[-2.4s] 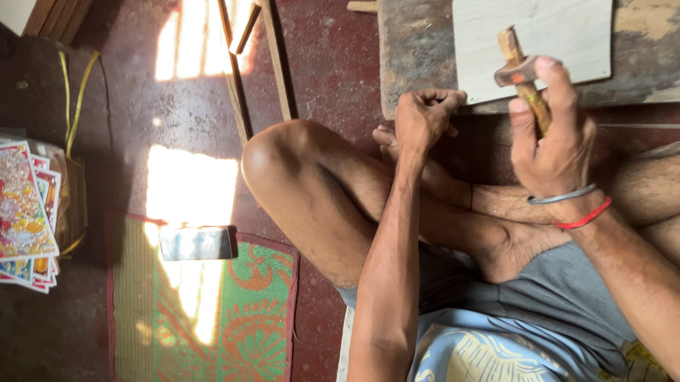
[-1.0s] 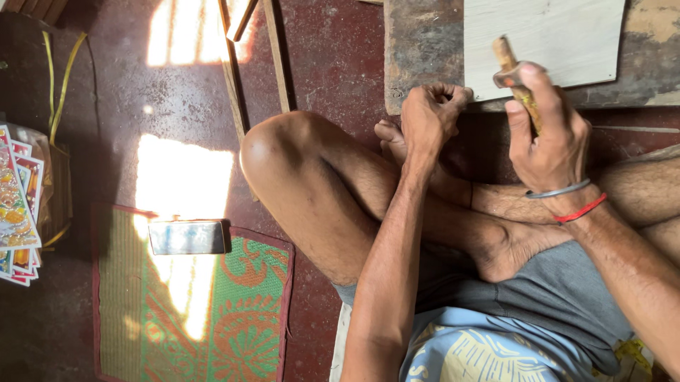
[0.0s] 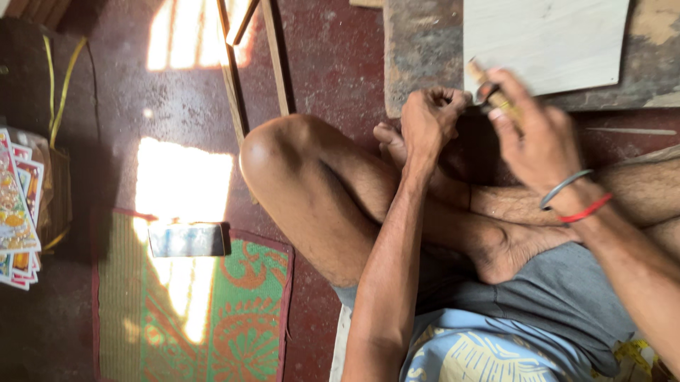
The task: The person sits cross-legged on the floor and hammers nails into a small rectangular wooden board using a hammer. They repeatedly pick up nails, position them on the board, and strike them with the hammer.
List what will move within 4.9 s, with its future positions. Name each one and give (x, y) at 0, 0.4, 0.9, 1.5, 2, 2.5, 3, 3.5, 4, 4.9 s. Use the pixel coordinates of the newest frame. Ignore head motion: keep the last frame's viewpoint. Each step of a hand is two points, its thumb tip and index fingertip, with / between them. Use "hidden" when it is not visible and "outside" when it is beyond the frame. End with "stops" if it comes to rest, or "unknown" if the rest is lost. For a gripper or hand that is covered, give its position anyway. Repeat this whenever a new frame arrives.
wooden-handled hammer: (504, 102) (522, 80) (507, 94) (517, 96) (562, 104) (645, 87) (670, 32) (661, 45) stops
left hand: (467, 92)/(460, 102) (466, 94)/(459, 102) (464, 92)/(458, 98) (461, 93)/(456, 98) (457, 92)/(454, 93) (455, 95)/(449, 97) (453, 96)/(447, 94) (442, 92)/(439, 89) (442, 87)/(436, 88) (439, 95)/(434, 91)
right hand: (500, 106)/(506, 63) (518, 84)/(551, 24) (508, 96)/(524, 44) (502, 101)/(524, 56) (561, 100)/(607, 59) (627, 76)/(679, 52) outside outside outside outside

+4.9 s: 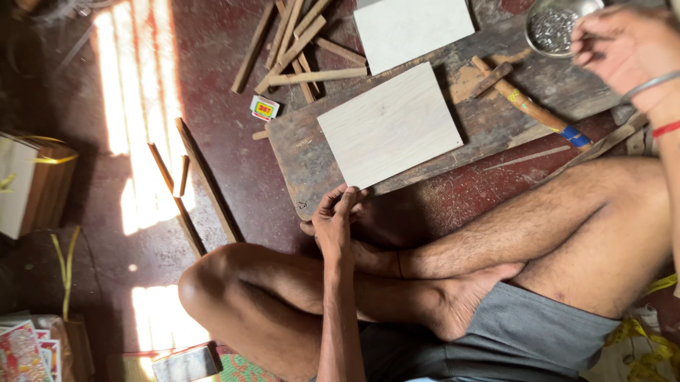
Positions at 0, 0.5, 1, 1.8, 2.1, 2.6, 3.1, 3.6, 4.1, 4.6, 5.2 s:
small metal nail: hidden hidden hidden (425, 238) hidden hidden hidden hidden hidden (428, 243) (370, 174)
left hand: (347, 191)/(348, 185) (382, 222)/(376, 210) (461, 256)/(446, 237) (424, 254)/(420, 246) (394, 228)/(393, 220) (381, 215)/(381, 206) (385, 207)/(384, 200) (391, 222)/(392, 214) (410, 236)/(410, 230) (424, 248)/(422, 239) (336, 204)/(338, 201)
right hand: (598, 26)/(592, 31) (541, 121)/(531, 129) (476, 190)/(470, 190) (432, 233)/(428, 229) (550, 68)/(548, 76) (561, 38)/(561, 44) (568, 41)/(569, 46) (570, 48)/(572, 54) (598, 37)/(599, 43) (431, 245)/(426, 251) (378, 171)/(373, 171)

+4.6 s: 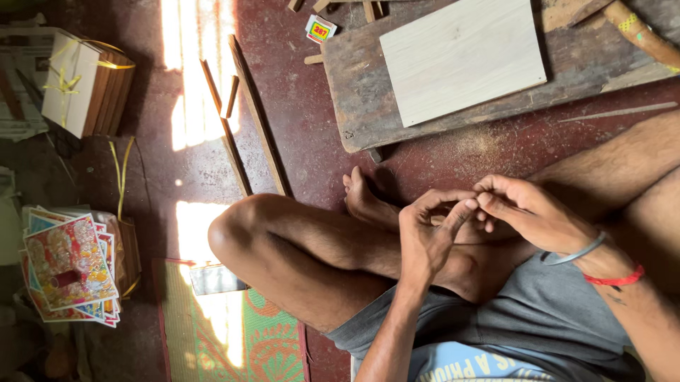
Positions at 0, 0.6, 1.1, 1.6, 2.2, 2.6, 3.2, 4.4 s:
small metal nail: (476, 197) (421, 113) (420, 114) (420, 113) (419, 114) (423, 118) (415, 115) (414, 110)
left hand: (473, 203)/(471, 192) (379, 144)/(381, 141) (408, 119)/(408, 117) (412, 117)/(410, 112) (411, 120)/(409, 116) (391, 123)/(393, 120) (411, 120)/(410, 114) (406, 125)/(403, 110)
right hand: (477, 200)/(469, 205) (431, 111)/(426, 110) (430, 115)/(426, 113) (429, 116)/(428, 113) (428, 117)/(427, 113) (436, 118)/(428, 122) (425, 117)/(425, 113) (428, 107)/(431, 109)

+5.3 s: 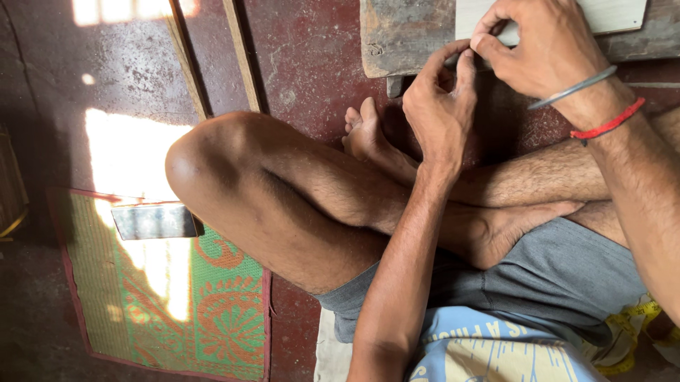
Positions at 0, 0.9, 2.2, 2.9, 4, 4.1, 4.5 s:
wooden-handled hammer: hidden hidden (519, 51) (521, 45) (509, 53) (511, 48) (531, 42)
right hand: (476, 41)/(485, 39) (503, 20)/(510, 3) (516, 62)/outside (515, 64)/(536, 18) (523, 60)/(546, 4) (520, 62)/(537, 5) (522, 63)/(541, 12)

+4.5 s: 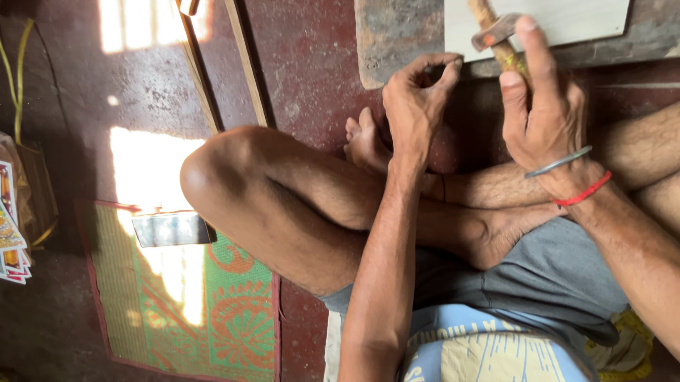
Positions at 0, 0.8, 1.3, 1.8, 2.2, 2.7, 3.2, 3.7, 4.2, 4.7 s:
wooden-handled hammer: (510, 62) (509, 76) (493, 70) (522, 68) (505, 73) (483, 73) (521, 63) (482, 77) (501, 64) (517, 69)
right hand: (503, 81)/(517, 35) (518, 86)/(550, 27) (497, 85)/(516, 41) (518, 84)/(547, 44) (513, 83)/(533, 38) (494, 87)/(500, 46) (511, 83)/(535, 35) (507, 88)/(526, 49) (504, 77)/(522, 35) (508, 83)/(528, 43)

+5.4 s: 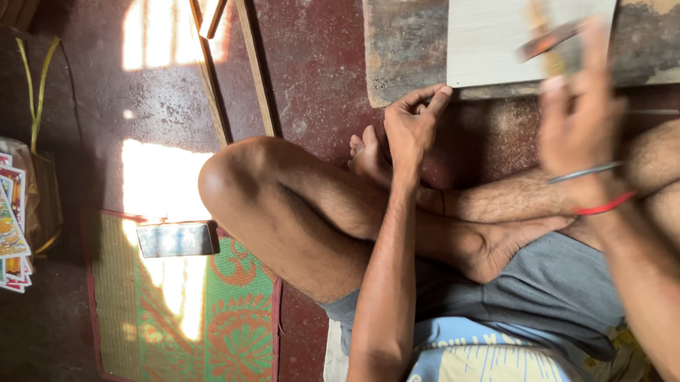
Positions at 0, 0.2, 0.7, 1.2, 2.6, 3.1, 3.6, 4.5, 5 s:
wooden-handled hammer: (555, 64) outside outside outside stops
small metal nail: hidden hidden hidden hidden hidden hidden hidden (525, 145) (509, 74)
left hand: (443, 90)/(439, 86) (443, 84)/(442, 85) (430, 92)/(425, 96) (427, 88)/(426, 92) (421, 94)/(418, 97) (433, 104)/(432, 106) (438, 105)/(435, 106) (517, 157)/(522, 142) (504, 81)/(492, 75)
right hand: (565, 88)/(589, 54) (679, 52)/outside outside outside unknown

